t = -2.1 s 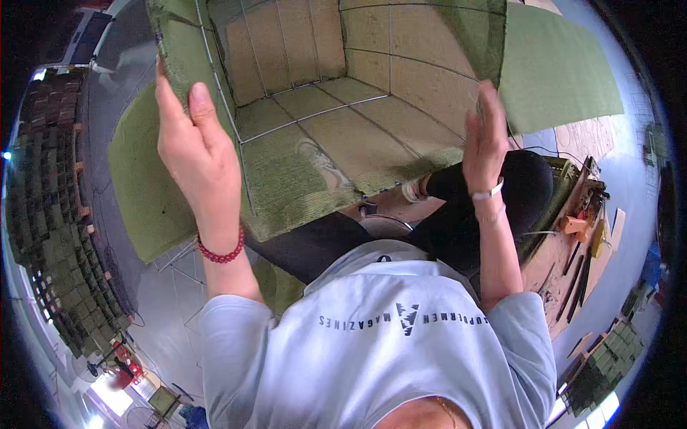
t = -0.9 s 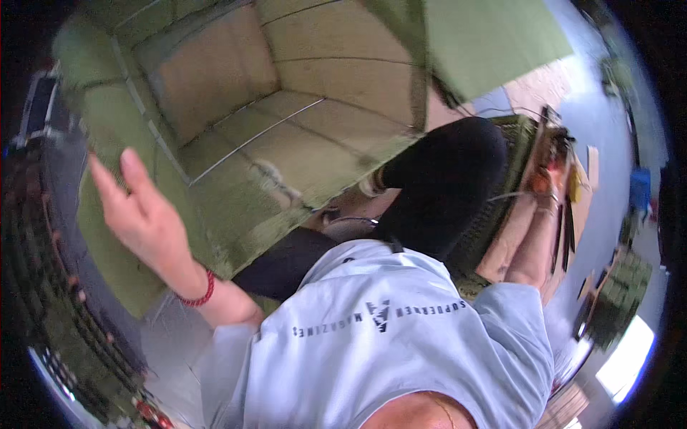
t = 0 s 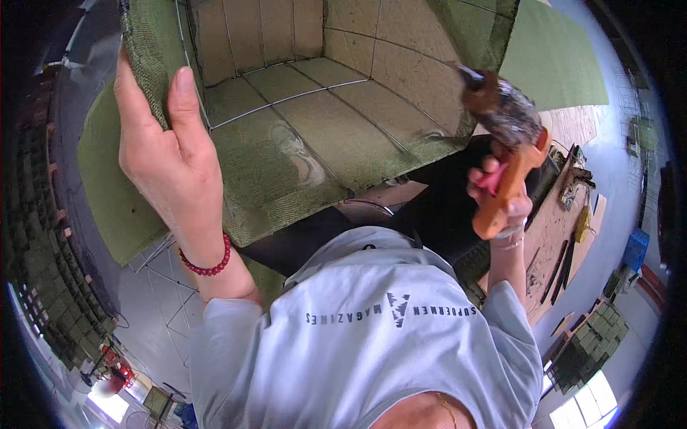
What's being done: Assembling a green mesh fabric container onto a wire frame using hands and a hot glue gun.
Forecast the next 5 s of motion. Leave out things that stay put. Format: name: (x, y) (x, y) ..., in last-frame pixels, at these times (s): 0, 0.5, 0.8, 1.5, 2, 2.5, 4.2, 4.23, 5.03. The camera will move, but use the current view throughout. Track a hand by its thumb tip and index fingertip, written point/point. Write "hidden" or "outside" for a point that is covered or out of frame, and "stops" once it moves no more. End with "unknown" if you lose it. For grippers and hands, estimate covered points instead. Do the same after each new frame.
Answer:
green mesh wire-frame container: (311, 97) (300, 100) (299, 92) (307, 93) (291, 96) (291, 92) (294, 97) (300, 97) (306, 103)
orange hot glue gun: (509, 145) (403, 141) (372, 145) (352, 147) (347, 152) (361, 139) (401, 127) (407, 130) (423, 140)
left hand: (184, 66)/(139, 41) (187, 90)/(139, 66) (201, 102)/(155, 76) (199, 94)/(158, 67) (191, 98)/(152, 72) (182, 96)/(146, 71) (181, 103)/(137, 74) (181, 102)/(138, 74) (170, 100)/(127, 80)
right hand: (512, 214)/(495, 145) (436, 167)/(397, 147) (401, 155)/(370, 155) (377, 156)/(347, 164) (376, 156)/(346, 164) (396, 145)/(364, 148) (428, 139)/(399, 136) (429, 142)/(402, 139) (447, 151)/(422, 157)

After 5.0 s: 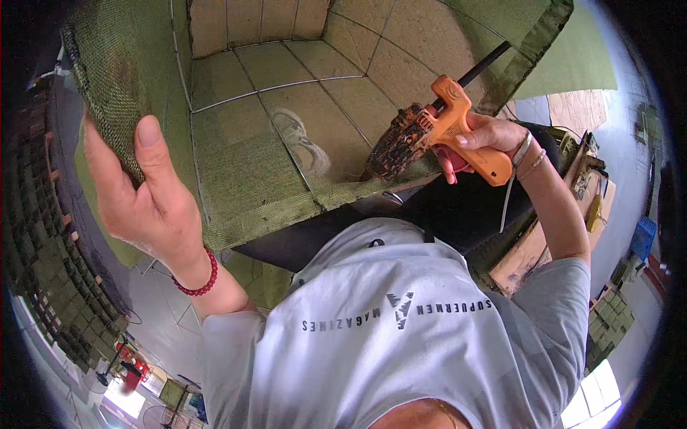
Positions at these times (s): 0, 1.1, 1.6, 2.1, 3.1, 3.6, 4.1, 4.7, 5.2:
green mesh wire-frame container: (301, 97) (299, 67) outside (273, 9) (296, 11) outside stops
orange hot glue gun: (435, 131) (595, 153) (573, 207) (581, 204) stops
left hand: (144, 113)/(97, 98) (134, 107)/(92, 99) (79, 109)/(53, 107) (106, 85)/(89, 64) (89, 32)/(102, 30) outside (103, 35)/(105, 47) (399, 156)/(417, 140) (402, 158)/(410, 150)
right hand: (461, 142)/(434, 146) (607, 185)/(579, 142) (576, 209)/(571, 201) (580, 207)/(577, 197) (486, 6)/(486, 22) outside (609, 252)/(615, 246) (447, 305)/(438, 308) (433, 276)/(431, 276)

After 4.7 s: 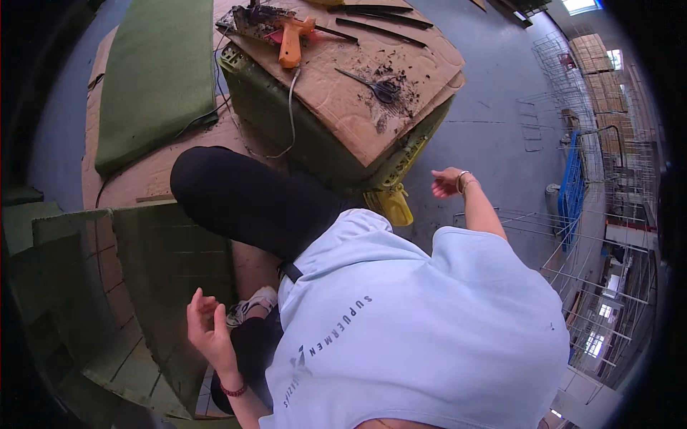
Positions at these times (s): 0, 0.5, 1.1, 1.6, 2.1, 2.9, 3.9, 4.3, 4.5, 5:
green mesh wire-frame container: (134, 306) (134, 306) (134, 306) (134, 306) (134, 306) (134, 306) (113, 304) (106, 309) (105, 311) (133, 278)
left hand: (214, 304)/(202, 290) (218, 298)/(213, 289) (222, 302)/(215, 292) (184, 339)/(117, 329) (214, 347)/(121, 317) (189, 382)/(171, 391) (200, 379)/(182, 374) (203, 398)/(194, 403) (182, 427)/(180, 425) (37, 275)/(35, 274)
right hand: (430, 175)/(433, 187) (396, 188)/(397, 189) (415, 136)/(425, 133) (165, 330)/(163, 343) (102, 318)/(86, 303) (167, 335)/(139, 343) (176, 322)/(161, 304) (118, 280)/(101, 270) (46, 239)/(45, 231) (39, 229)/(41, 223)

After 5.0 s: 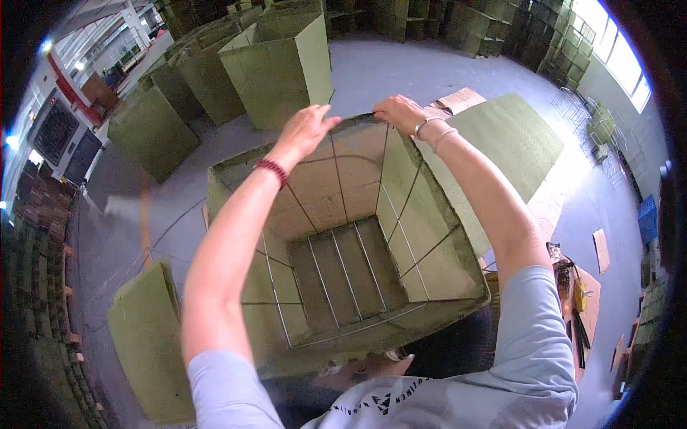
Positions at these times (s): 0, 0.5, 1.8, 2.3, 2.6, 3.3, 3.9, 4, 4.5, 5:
green mesh wire-frame container: (343, 252) (343, 247) (349, 249) (317, 231) (314, 219) (370, 222) (352, 222) (335, 219) (318, 220) (317, 222)
left hand: (335, 114)/(329, 105) (357, 120)/(349, 121) (279, 148)/(246, 111) (233, 136)/(221, 137) (285, 118)/(279, 96) (413, 241)/(417, 238) (411, 243)/(419, 240) (417, 245)/(423, 242) (433, 244)/(435, 249) (436, 244)/(441, 247)
right hand: (376, 115)/(378, 116) (370, 115)/(372, 114) (413, 130)/(409, 116) (443, 164)/(440, 156) (434, 250)/(437, 224) (433, 282)/(431, 256) (427, 290)/(437, 254) (431, 287)/(441, 253) (444, 281)/(445, 249) (449, 279)/(448, 249)

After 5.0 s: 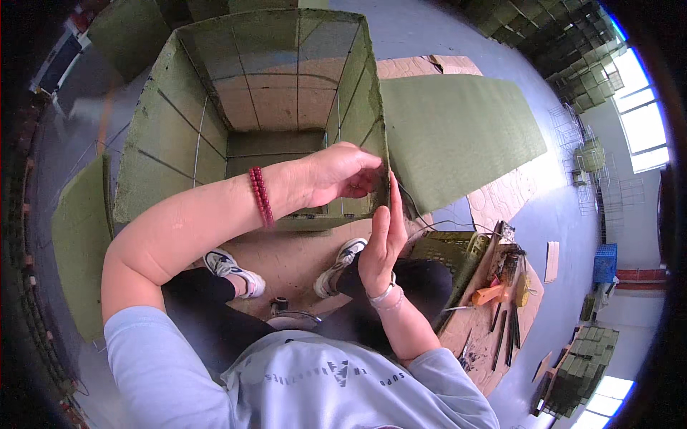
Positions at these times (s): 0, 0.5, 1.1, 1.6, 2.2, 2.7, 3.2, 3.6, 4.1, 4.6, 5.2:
green mesh wire-frame container: (258, 118) (258, 120) (261, 119) (267, 114) (267, 114) (262, 122) (266, 130) (272, 130) (273, 130) (271, 119) (238, 103)
left hand: (380, 166)/(385, 171) (381, 167)/(383, 171) (377, 169)/(382, 169) (380, 169)/(386, 174) (375, 166)/(383, 170) (323, 248)/(333, 222) (327, 243)/(336, 218) (323, 247)/(335, 222) (338, 296)/(356, 278) (216, 256)/(200, 234) (84, 168)/(109, 144)
right hand: (385, 205)/(392, 173) (384, 207)/(392, 176) (381, 203)/(395, 170) (396, 188)/(395, 161) (392, 181)/(396, 167) (391, 155)/(410, 169) (402, 156)/(420, 179) (395, 148)/(421, 169) (390, 153)/(418, 168) (391, 134)/(411, 157) (274, 199)/(311, 158)

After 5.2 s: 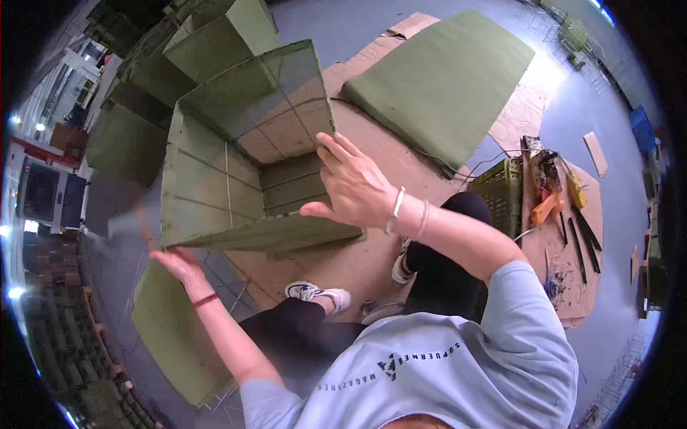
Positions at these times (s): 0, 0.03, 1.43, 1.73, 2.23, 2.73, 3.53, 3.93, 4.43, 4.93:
green mesh wire-frame container: (252, 156) (251, 157) (247, 195) (245, 203) (245, 202) (265, 195) (257, 183) (262, 207) (266, 202) (274, 211)
left hand: (150, 259)/(163, 235) (147, 257)/(161, 233) (236, 280)/(225, 276) (260, 282)/(241, 269) (269, 238)/(259, 240) (296, 254)/(284, 259) (305, 258)/(282, 270) (271, 294)/(235, 263) (294, 270)/(272, 261) (284, 277)/(270, 264)
right hand: (312, 208)/(327, 167) (309, 214)/(327, 174) (360, 128)/(349, 145) (310, 171)/(301, 150) (270, 179)/(285, 165) (297, 211)/(334, 192) (306, 268)/(307, 236) (310, 226)/(301, 191) (328, 225)/(333, 189) (319, 204)/(306, 178)

